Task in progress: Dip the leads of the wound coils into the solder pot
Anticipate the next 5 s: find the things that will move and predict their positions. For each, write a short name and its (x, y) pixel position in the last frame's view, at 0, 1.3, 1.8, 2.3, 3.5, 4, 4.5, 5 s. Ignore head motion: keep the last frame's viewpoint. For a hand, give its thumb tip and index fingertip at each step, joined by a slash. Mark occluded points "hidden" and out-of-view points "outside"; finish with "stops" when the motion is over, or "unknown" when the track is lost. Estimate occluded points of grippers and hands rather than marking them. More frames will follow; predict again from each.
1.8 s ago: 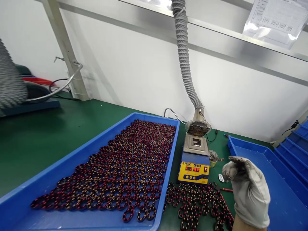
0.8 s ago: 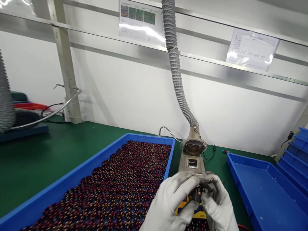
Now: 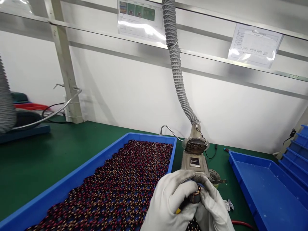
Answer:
wire-wound toroidal coil: (195, 194) (201, 189) (194, 193) (193, 189) (191, 190) (191, 197) (192, 198) (189, 200)
left hand: (190, 195)/(197, 188) (190, 195)/(198, 185) (192, 197)/(200, 187) (188, 197)/(193, 184) (191, 195)/(193, 191) (185, 199)/(189, 198) (182, 198)/(190, 200) (190, 185)/(193, 179)
right hand: (203, 193)/(195, 179) (194, 193)/(194, 179) (193, 193)/(194, 179) (196, 191)/(194, 182) (193, 192)/(187, 183) (196, 194)/(192, 183) (198, 191)/(195, 183) (190, 203)/(187, 206)

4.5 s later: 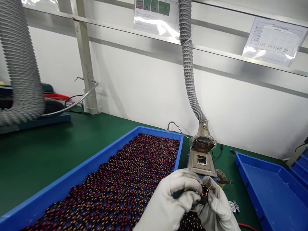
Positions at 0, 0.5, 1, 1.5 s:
left hand: (195, 194)/(204, 197) (203, 181)/(205, 177) (189, 182)/(189, 174) (192, 178)/(190, 165)
right hand: (208, 189)/(204, 180) (202, 200)/(200, 202) (202, 199)/(204, 202) (197, 203)/(201, 207)

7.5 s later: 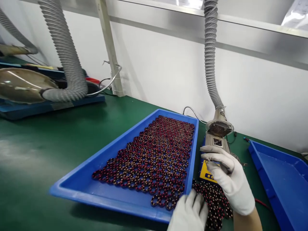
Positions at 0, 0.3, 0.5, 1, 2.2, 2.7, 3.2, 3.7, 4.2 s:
wire-wound toroidal coil: hidden hidden hidden (224, 157) (216, 155) (210, 158) (220, 154) (212, 161) (213, 163)
left hand: (202, 219)/(204, 205) (198, 196)/(199, 192) (197, 184)/(200, 186) (216, 160)/(222, 141) (213, 156)/(218, 149) (204, 152)/(210, 142) (210, 162)/(213, 144) (209, 151)/(211, 154) (209, 155)/(211, 155)
right hand: (208, 164)/(201, 158) (230, 169)/(227, 163) (234, 161)/(233, 152) (230, 157)/(224, 155) (216, 155)/(213, 149) (211, 159)/(207, 153) (228, 155)/(217, 151) (215, 161)/(208, 155) (218, 163)/(208, 156)

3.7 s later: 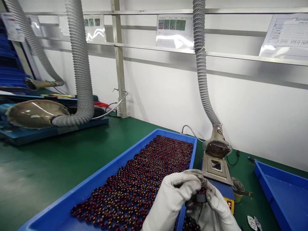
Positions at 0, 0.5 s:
left hand: (196, 181)/(199, 185) (195, 187)/(197, 187)
right hand: (205, 194)/(199, 185) (211, 196)/(202, 185)

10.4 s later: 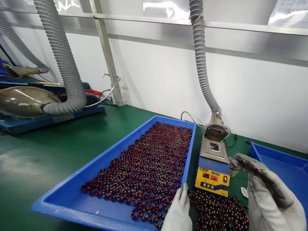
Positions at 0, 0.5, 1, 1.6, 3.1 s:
wire-wound toroidal coil: hidden (209, 166) (207, 166) (208, 172) (200, 167)
left hand: (190, 213)/(191, 202) (204, 175)/(208, 171) (204, 172)/(209, 154) (206, 172)/(212, 166) (188, 156)/(190, 153)
right hand: (249, 184)/(252, 166) (224, 157)/(218, 150) (215, 165)/(210, 159) (210, 174)/(213, 172) (205, 163)/(202, 159)

